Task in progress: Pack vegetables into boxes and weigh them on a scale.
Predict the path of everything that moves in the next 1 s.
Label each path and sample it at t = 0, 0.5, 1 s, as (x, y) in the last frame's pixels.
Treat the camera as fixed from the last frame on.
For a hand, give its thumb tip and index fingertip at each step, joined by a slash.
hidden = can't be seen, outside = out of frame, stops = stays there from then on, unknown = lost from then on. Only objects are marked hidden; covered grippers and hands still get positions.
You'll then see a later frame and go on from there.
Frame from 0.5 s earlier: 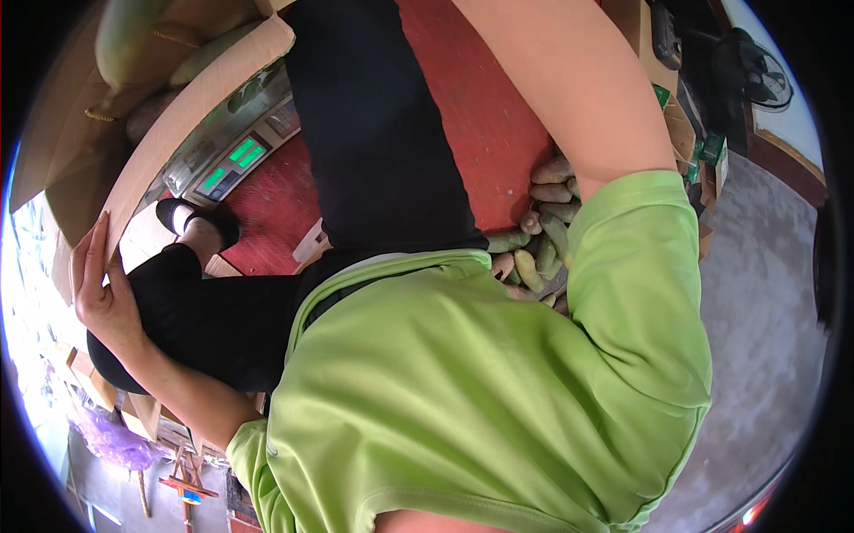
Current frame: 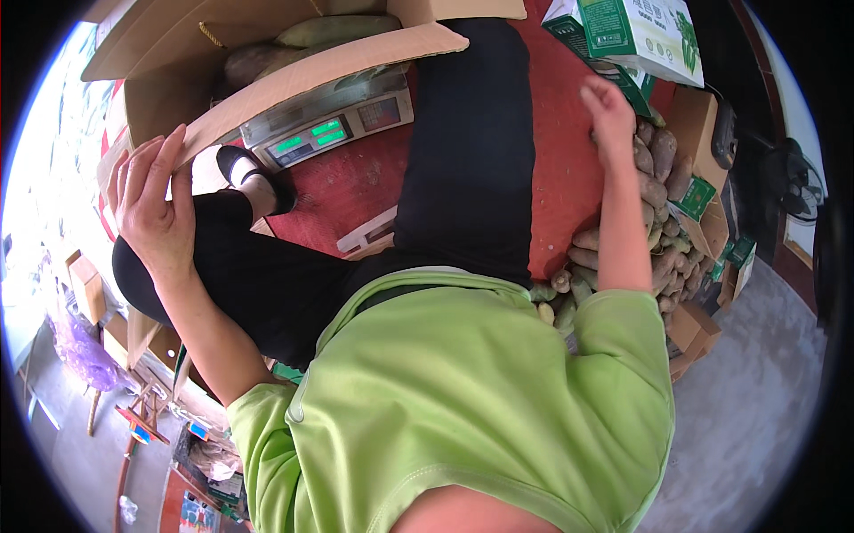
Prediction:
large open cardboard box: (274, 60) (266, 65) (284, 18)
left hand: (181, 159)/(179, 129) (173, 155)/(163, 124) (157, 157)/(150, 133)
right hand: (580, 89)/(583, 80) (526, 199)/(523, 194) (500, 223)/(498, 225)

